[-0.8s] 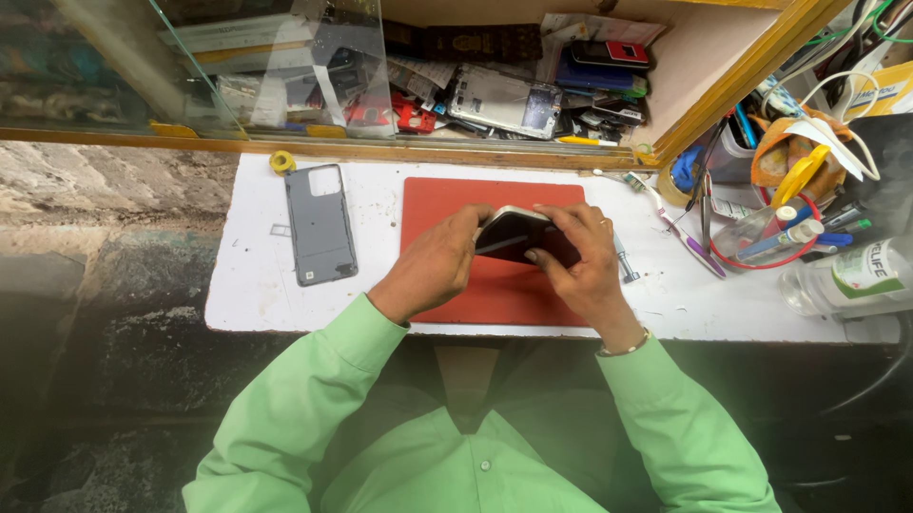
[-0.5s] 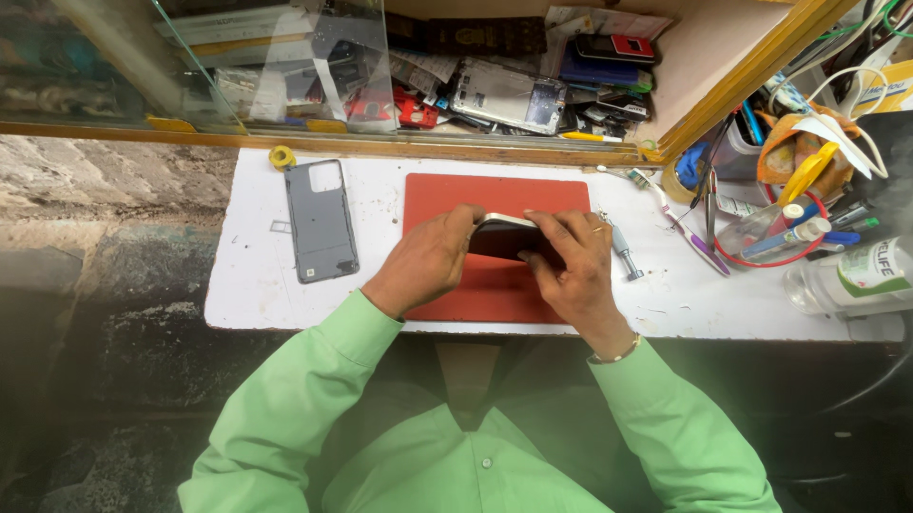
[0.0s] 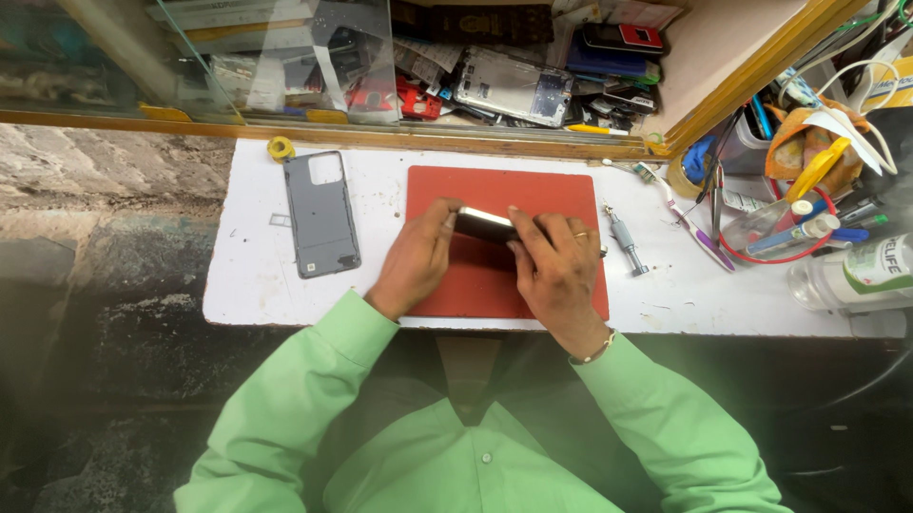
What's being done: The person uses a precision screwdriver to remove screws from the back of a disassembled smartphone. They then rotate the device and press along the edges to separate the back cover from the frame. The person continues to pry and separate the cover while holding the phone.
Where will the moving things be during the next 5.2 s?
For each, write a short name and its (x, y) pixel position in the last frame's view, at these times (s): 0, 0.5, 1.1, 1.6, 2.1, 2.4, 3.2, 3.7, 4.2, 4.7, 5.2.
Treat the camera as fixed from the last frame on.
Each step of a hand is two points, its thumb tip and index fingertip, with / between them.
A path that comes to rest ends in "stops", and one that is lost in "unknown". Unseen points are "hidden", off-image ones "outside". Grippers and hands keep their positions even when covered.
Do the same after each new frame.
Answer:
smartphone with exposed back: (489, 234) (512, 229) (506, 226) (509, 226) (507, 223) (508, 219) (503, 213) (494, 213) (490, 208) (503, 219) (532, 222)
left hand: (453, 216)/(461, 205) (459, 176)/(465, 165) (457, 177)/(466, 161) (460, 173)/(470, 159) (529, 233)/(448, 150) (535, 230)/(446, 152) (546, 226)/(463, 159) (540, 215)/(465, 157) (534, 204)/(468, 152) (555, 223)/(484, 156) (567, 216)/(496, 155)
right hand: (514, 243)/(513, 212) (557, 258)/(556, 223) (554, 246)/(545, 230) (576, 255)/(562, 239) (563, 247)/(564, 241) (559, 247)/(561, 239) (523, 212)/(528, 203) (500, 196)/(506, 191) (488, 189)/(492, 191) (477, 176)/(501, 184) (471, 179)/(491, 165)

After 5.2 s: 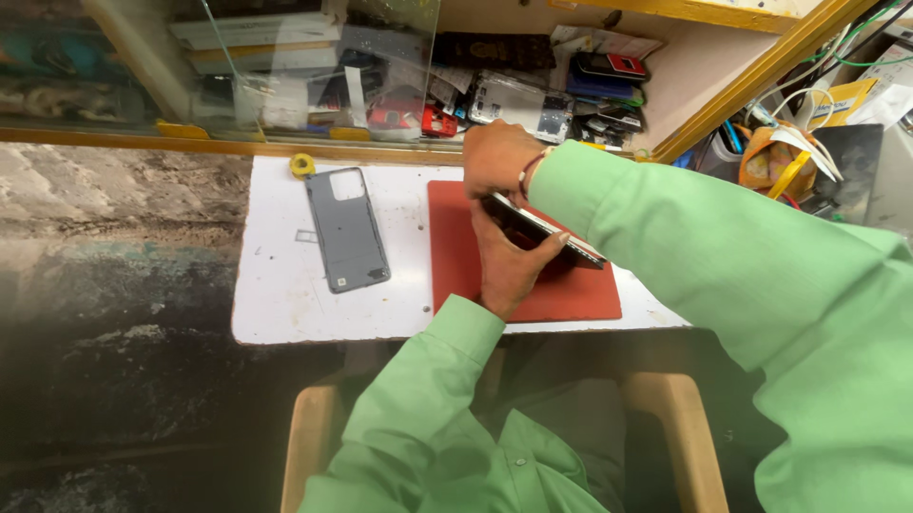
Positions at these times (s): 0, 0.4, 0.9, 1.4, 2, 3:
smartphone with exposed back: (539, 232) (542, 232) (543, 240) (514, 233) (526, 230) (498, 251)
left hand: (576, 225)/(504, 170) (578, 229)/(497, 167) (566, 241)/(489, 167) (510, 237)/(503, 161) (496, 228)/(495, 175) (444, 256)/(441, 221)
right hand: (478, 193)/(495, 179) (467, 196)/(491, 196) (460, 181)/(486, 200) (506, 303)/(553, 220) (540, 284)/(565, 204) (627, 274)/(625, 254)

